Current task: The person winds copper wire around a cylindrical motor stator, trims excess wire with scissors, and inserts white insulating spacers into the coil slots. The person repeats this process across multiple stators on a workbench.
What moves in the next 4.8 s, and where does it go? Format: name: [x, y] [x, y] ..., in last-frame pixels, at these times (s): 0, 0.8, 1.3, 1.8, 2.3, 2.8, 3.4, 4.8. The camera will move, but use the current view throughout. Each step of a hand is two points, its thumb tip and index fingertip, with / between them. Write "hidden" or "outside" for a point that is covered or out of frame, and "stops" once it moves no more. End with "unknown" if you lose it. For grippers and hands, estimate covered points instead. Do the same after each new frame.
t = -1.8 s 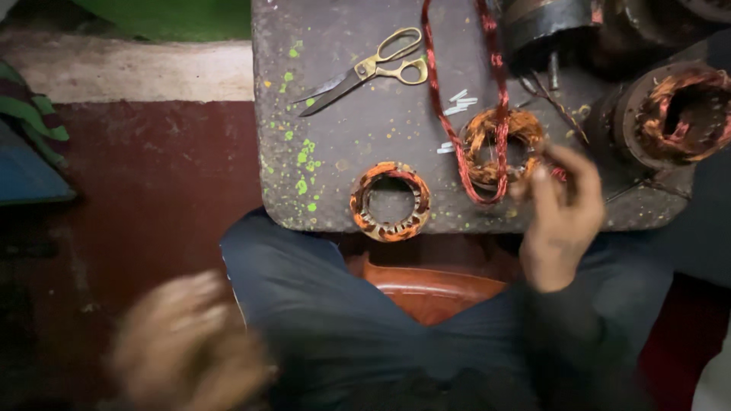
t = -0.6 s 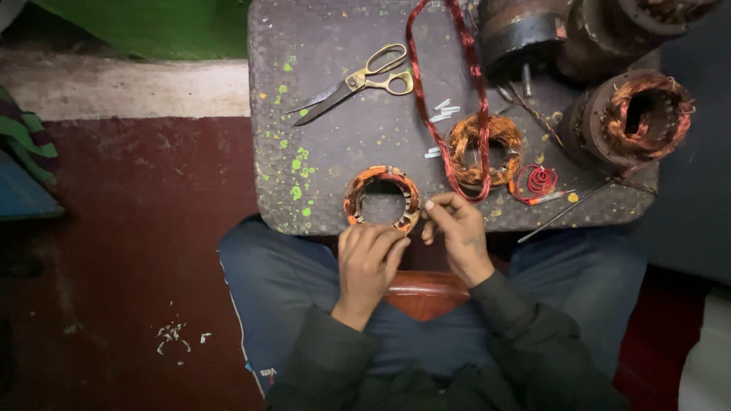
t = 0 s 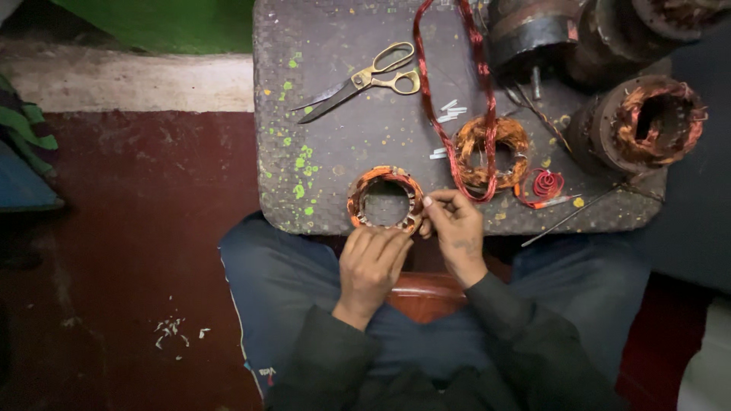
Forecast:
small copper-wound stator with white slot insulation: [385, 200] [385, 202] [382, 206] [385, 209] [386, 201] [387, 204] [380, 201] [349, 202]
left hand: [409, 241]/[406, 228] [397, 245]/[411, 225] [363, 236]/[351, 224] [323, 224]/[319, 215] [255, 220]/[257, 214] [332, 213]/[342, 210] [336, 182]/[349, 181] [286, 189]/[329, 172]
right hand: [429, 201]/[428, 199] [423, 202]/[426, 189] [410, 240]/[417, 221] [401, 252]/[397, 236] [377, 251]/[376, 214] [389, 246]/[382, 220] [389, 248]/[384, 219] [418, 250]/[418, 246]

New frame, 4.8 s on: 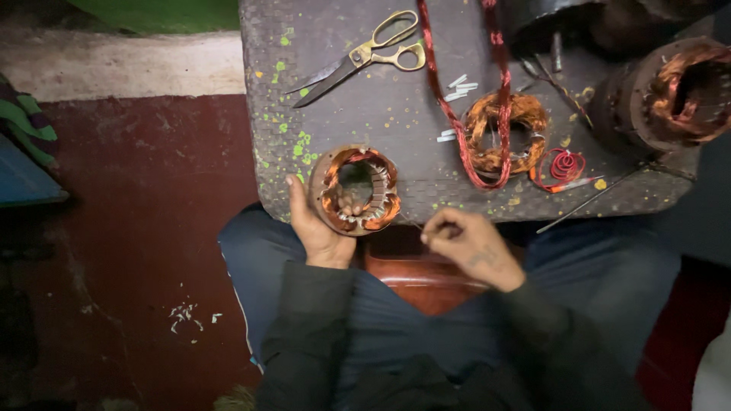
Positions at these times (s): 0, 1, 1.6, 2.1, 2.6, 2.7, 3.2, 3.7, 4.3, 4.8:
small copper-wound stator with white slot insulation: [354, 191] [370, 194] [376, 187] [381, 190] [378, 196] [379, 197] [379, 199] [375, 204] [378, 203] [382, 204]
left hand: [286, 178]/[332, 157] [312, 176]/[341, 169] [334, 164]/[343, 165] [348, 170]/[350, 165] [350, 178]/[350, 170] [350, 181]/[350, 173] [344, 182]/[348, 174] [335, 187]/[352, 190] [349, 191]/[354, 205] [354, 191]/[357, 202]
right hand: [429, 239]/[429, 235] [404, 187]/[401, 178] [403, 182]/[401, 172] [404, 187]/[404, 175] [407, 235]/[398, 215] [404, 237]/[396, 215] [401, 234]/[394, 214] [404, 236]/[395, 217] stops

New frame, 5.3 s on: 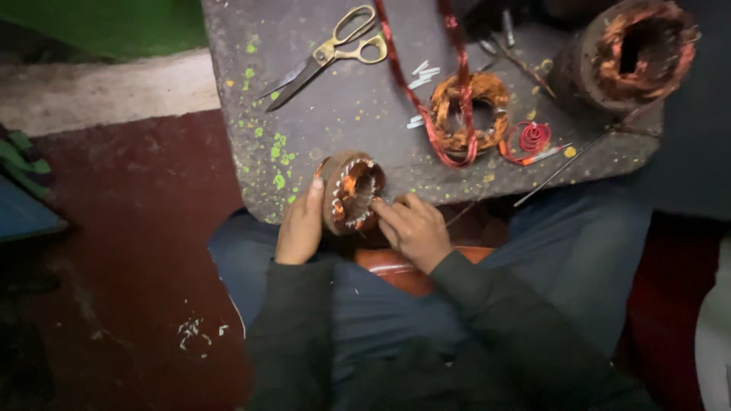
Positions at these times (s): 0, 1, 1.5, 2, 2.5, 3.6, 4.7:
small copper-wound stator with white slot insulation: [352, 193] [344, 192] [339, 195] [340, 191] [348, 190] [336, 185] [351, 189]
brass-handled scissors: [324, 54] [324, 54] [324, 54] [324, 54] [324, 54] [322, 67] [341, 66]
left hand: [316, 181]/[326, 196] [303, 172]/[303, 155] [318, 176]/[302, 153] [327, 170]/[314, 146] [326, 165]/[321, 147] [327, 161]/[323, 148] [320, 161]/[322, 151]
right hand: [382, 220]/[375, 202] [402, 227]/[392, 206] [378, 142]/[369, 133] [473, 148]/[467, 133] [562, 146]/[564, 137] [311, 73]/[305, 63] [550, 149]/[562, 143]

